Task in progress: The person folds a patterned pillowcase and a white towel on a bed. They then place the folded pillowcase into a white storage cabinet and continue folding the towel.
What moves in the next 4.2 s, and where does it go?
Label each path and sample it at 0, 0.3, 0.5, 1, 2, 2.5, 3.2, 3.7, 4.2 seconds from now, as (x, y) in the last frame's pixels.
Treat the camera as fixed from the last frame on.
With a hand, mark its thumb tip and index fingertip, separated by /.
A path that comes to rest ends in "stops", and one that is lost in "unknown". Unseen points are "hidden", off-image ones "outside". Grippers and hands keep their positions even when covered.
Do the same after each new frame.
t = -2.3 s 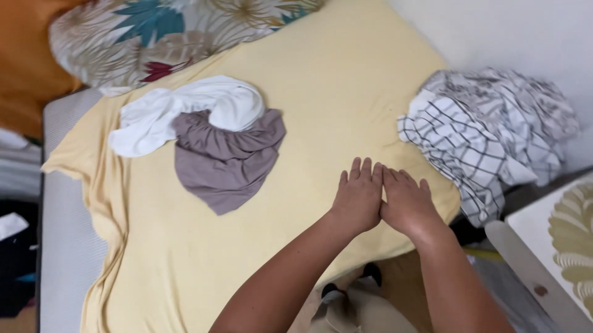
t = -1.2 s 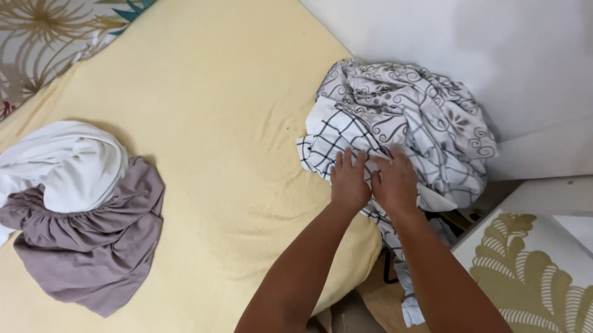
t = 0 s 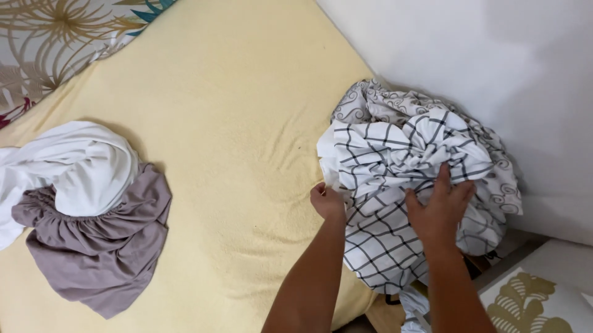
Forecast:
white towel: (329, 159) (336, 157) (329, 162) (251, 197) outside outside outside outside outside
black-and-white checked cloth: (408, 190) (419, 190) (414, 185) (404, 195) (370, 229) stops
left hand: (329, 187)/(326, 185) (353, 171)/(361, 173) (346, 173)/(349, 178) (157, 242)/(169, 220) outside outside outside outside outside
right hand: (404, 194)/(441, 166) (363, 210)/(368, 189) (366, 208)/(374, 180) (364, 201)/(384, 172) outside outside outside outside outside

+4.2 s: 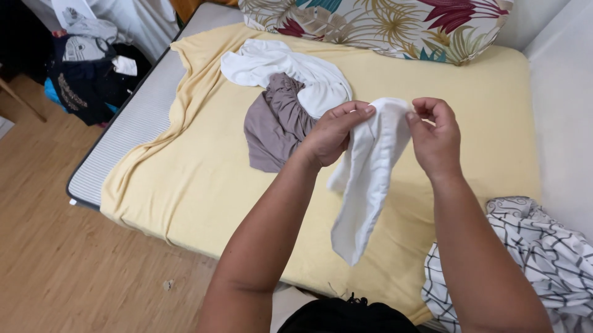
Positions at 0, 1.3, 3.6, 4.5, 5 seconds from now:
white towel: (372, 171) (356, 156) (411, 110) (413, 144) (441, 90)
left hand: (368, 110)/(375, 112) (332, 77)/(330, 86) (330, 33)/(322, 45) (318, 105)/(321, 107) (332, 3)/outside
right hand: (410, 113)/(412, 107) (414, 112)/(425, 102) (583, 94)/(590, 97) (567, 115)/(552, 106) outside

